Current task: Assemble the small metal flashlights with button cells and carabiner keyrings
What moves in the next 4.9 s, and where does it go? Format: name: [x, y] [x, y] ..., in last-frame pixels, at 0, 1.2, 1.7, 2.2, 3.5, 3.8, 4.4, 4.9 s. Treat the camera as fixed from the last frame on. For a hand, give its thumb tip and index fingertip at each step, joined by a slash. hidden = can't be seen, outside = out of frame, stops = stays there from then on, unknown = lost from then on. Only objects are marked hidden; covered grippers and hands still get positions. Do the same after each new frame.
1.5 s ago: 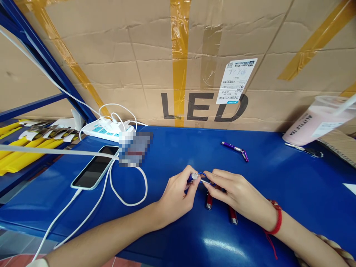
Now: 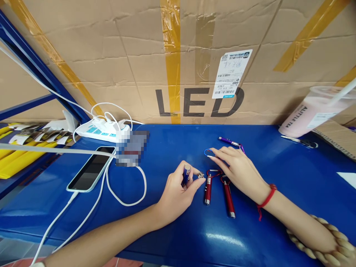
blue metal flashlight: [186, 177] [192, 174] [198, 174] [199, 175] [199, 178] [196, 173] [198, 182] [198, 187]
blue carabiner clip: [210, 153] [207, 161] stops
silver end cap with keyring: [201, 176] [208, 163] [208, 171] [208, 175] [205, 176] [203, 173] [206, 183] [207, 188]
left hand: [203, 177]/[191, 181] [196, 171]/[199, 181] [200, 177]/[207, 171] [203, 179]/[209, 172] [197, 177]/[210, 175] [197, 173]/[208, 171] [203, 182]/[206, 193] [211, 189]/[203, 193]
right hand: [212, 158]/[207, 153] [212, 163]/[209, 164] [211, 168]/[212, 171] [207, 175]/[209, 176] [203, 182]/[206, 184] [204, 174]/[205, 172] [206, 187]/[207, 187] [205, 197]/[210, 189]

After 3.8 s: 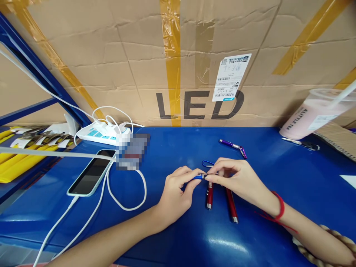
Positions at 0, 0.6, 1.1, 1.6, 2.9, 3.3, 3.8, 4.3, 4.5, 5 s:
blue metal flashlight: [197, 177] [200, 186] [199, 192] [202, 192] [200, 189] [196, 187] [196, 181] [197, 182] [197, 186] [198, 188]
silver end cap with keyring: [204, 177] [208, 187] [209, 192] [212, 194] [209, 190] [208, 187] [207, 185] [206, 182] [207, 187] [207, 188]
left hand: [199, 177]/[210, 175] [205, 186]/[208, 197] [213, 193]/[205, 197] [212, 195]/[205, 197] [207, 190]/[202, 195] [203, 187]/[202, 192] [202, 181]/[208, 181] [202, 183]/[208, 185] [202, 186]/[208, 189] [202, 188]/[200, 191]
right hand: [205, 178]/[207, 176] [208, 192]/[209, 191] [207, 202]/[211, 193] [211, 203]/[215, 195] [207, 194]/[211, 193] [202, 190]/[211, 191] [203, 184]/[210, 187] [207, 186]/[209, 182] [207, 189]/[209, 188] [206, 188]/[208, 190]

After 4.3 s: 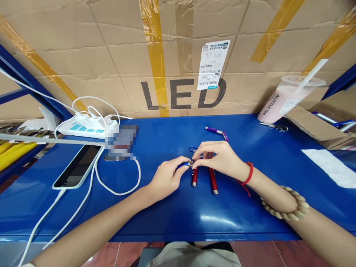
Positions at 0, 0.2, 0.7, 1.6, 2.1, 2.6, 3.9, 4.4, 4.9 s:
left hand: [187, 165]/[193, 166] [188, 168]/[193, 170] [187, 170]/[186, 172] [186, 168]/[184, 170] [187, 167]/[187, 168] [189, 163]/[189, 165] [191, 167]/[190, 165] [190, 168]/[197, 172] [187, 167]/[192, 169]
right hand: [190, 166]/[193, 164] [190, 168]/[193, 168] [190, 168]/[192, 170] [189, 164]/[192, 166] [190, 164]/[192, 164] [190, 160]/[193, 161] [188, 165]/[195, 171] [193, 170]/[196, 171] [188, 166]/[198, 180]

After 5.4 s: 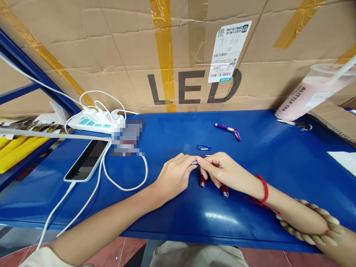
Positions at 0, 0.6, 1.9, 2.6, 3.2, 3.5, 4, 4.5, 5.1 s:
left hand: [194, 162]/[200, 165] [194, 161]/[199, 163] [195, 167]/[194, 171] [195, 164]/[199, 164] [197, 164]/[200, 164] [196, 163]/[200, 161] [194, 164]/[199, 166] [195, 168]/[198, 174] [194, 162]/[200, 162]
right hand: [192, 161]/[205, 180] [201, 159]/[200, 158] [196, 164]/[202, 171] [195, 162]/[203, 166] [199, 161]/[208, 172] [199, 160]/[206, 170] [200, 162]/[207, 173] [195, 168]/[204, 182] [196, 158]/[207, 179]

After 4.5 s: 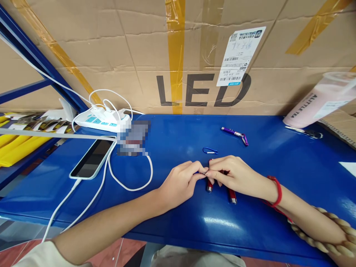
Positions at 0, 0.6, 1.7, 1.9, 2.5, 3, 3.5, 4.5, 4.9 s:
blue metal flashlight: [200, 173] [198, 165] [198, 167] [197, 166] [196, 166] [196, 171] [196, 168] [195, 160] [195, 160]
silver end cap with keyring: [207, 167] [205, 165] [211, 167] [208, 165] [207, 166] [207, 170] [207, 169] [203, 159] [204, 158]
left hand: [202, 172]/[206, 178] [202, 165]/[208, 165] [205, 167]/[210, 168] [204, 165]/[208, 167] [203, 165]/[207, 168] [205, 171]/[201, 175] [204, 168]/[207, 169] [200, 160]/[205, 163] [200, 159]/[205, 163]
right hand: [203, 171]/[211, 187] [205, 161]/[215, 184] [208, 171]/[217, 167] [207, 171]/[214, 168] [210, 166]/[213, 164] [211, 168]/[213, 175] [206, 168]/[214, 184] [210, 162]/[207, 158] [211, 157]/[207, 151]

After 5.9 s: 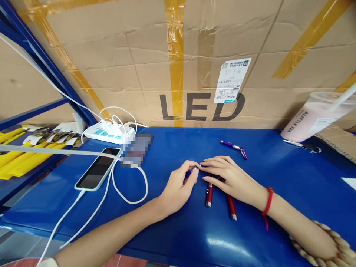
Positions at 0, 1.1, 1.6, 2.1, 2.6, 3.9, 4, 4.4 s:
blue metal flashlight: [189, 172] [192, 176] [192, 176] [193, 174] [194, 176] [197, 177] [197, 177] [200, 185]
silver end cap with keyring: hidden [204, 177] [206, 175] [202, 171] [203, 173] [207, 174] [207, 174] [209, 183]
red flashlight with carabiner: [209, 194] [213, 195] [219, 197] [218, 195] stops
left hand: [198, 169]/[202, 171] [201, 172]/[206, 174] [201, 173]/[206, 175] [200, 172]/[204, 170] [205, 178]/[205, 172] [202, 175]/[204, 180] [203, 176]/[203, 180] [205, 185]/[203, 189]
right hand: [204, 177]/[197, 170] [205, 180]/[203, 179] [205, 177]/[202, 173] [208, 170]/[207, 162] [206, 171]/[207, 163] [207, 171]/[203, 165] [207, 171]/[203, 165] [207, 183]/[210, 183]

